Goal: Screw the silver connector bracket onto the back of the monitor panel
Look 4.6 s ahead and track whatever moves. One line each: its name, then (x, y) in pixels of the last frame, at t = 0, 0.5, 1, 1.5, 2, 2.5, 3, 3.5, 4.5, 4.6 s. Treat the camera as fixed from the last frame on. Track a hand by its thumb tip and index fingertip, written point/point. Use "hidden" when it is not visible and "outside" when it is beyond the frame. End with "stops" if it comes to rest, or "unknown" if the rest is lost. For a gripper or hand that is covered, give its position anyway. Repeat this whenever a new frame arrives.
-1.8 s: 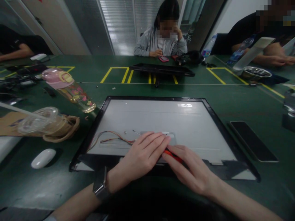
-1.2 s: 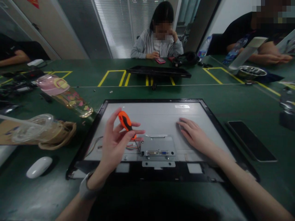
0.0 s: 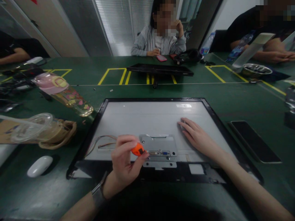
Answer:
left hand: (144, 150)/(139, 145) (137, 152)/(137, 145) unknown

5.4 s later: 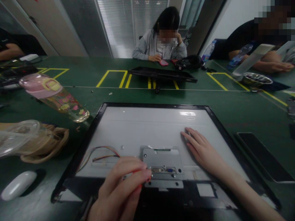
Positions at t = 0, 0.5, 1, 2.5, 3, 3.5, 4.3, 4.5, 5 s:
orange and black screwdriver: (148, 176) (146, 181) (148, 181) (147, 181) (148, 182) (144, 172) (148, 182) (147, 184) (145, 185)
left hand: (132, 180)/(148, 174) (133, 182)/(150, 172) (137, 182)/(154, 175) (133, 179)/(151, 169) (136, 185)/(152, 176) (128, 167)/(144, 154) (137, 183)/(153, 172) (144, 182)/(153, 177) (145, 184)/(148, 179)

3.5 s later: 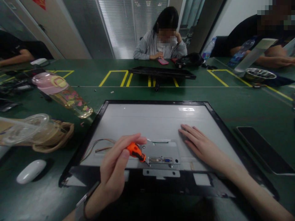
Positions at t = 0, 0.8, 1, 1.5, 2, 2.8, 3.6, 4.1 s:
orange and black screwdriver: (139, 153) (142, 161) (141, 162) (139, 163) (141, 160) (140, 158) (141, 158) hidden
left hand: (126, 150)/(139, 138) (133, 162)/(146, 152) (138, 161)/(146, 156) (139, 162)/(142, 158) (130, 160)/(144, 154) (131, 154)/(145, 144) (129, 158)/(145, 152) unknown

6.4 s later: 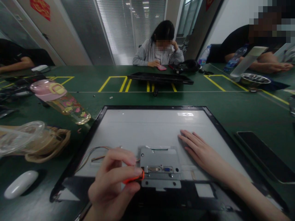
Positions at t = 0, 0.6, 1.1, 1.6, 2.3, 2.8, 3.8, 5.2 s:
orange and black screwdriver: (137, 176) (137, 170) (136, 168) (137, 168) (137, 166) (138, 168) (136, 171) (137, 176)
left hand: (130, 178)/(140, 170) (123, 171)/(139, 160) (124, 168)/(141, 159) (122, 169)/(138, 163) (125, 165)/(140, 157) (128, 169)/(141, 157) (119, 169)/(138, 157) (121, 176)/(140, 163)

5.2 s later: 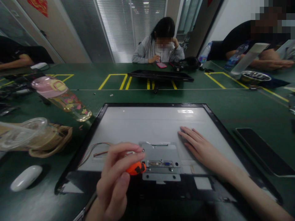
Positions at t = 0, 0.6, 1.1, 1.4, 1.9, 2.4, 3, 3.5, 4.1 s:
orange and black screwdriver: (138, 168) (141, 163) (140, 161) (138, 166) (139, 163) (140, 162) (142, 176) (147, 181) (146, 179)
left hand: (123, 168)/(141, 156) (127, 164)/(142, 152) (128, 162)/(141, 148) (130, 165)/(141, 155) (129, 159)/(140, 151) (129, 157)/(138, 146) (128, 169)/(144, 161) (144, 164)/(154, 160) (142, 162)/(153, 156)

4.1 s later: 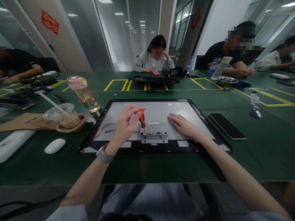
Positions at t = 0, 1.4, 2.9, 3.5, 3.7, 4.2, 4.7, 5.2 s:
left hand: (140, 113)/(146, 110) (139, 115)/(144, 109) (138, 115)/(146, 111) (138, 115)/(145, 112) (141, 116)/(142, 115) (140, 115)/(143, 113) (136, 114)/(142, 106) (135, 113)/(141, 107)

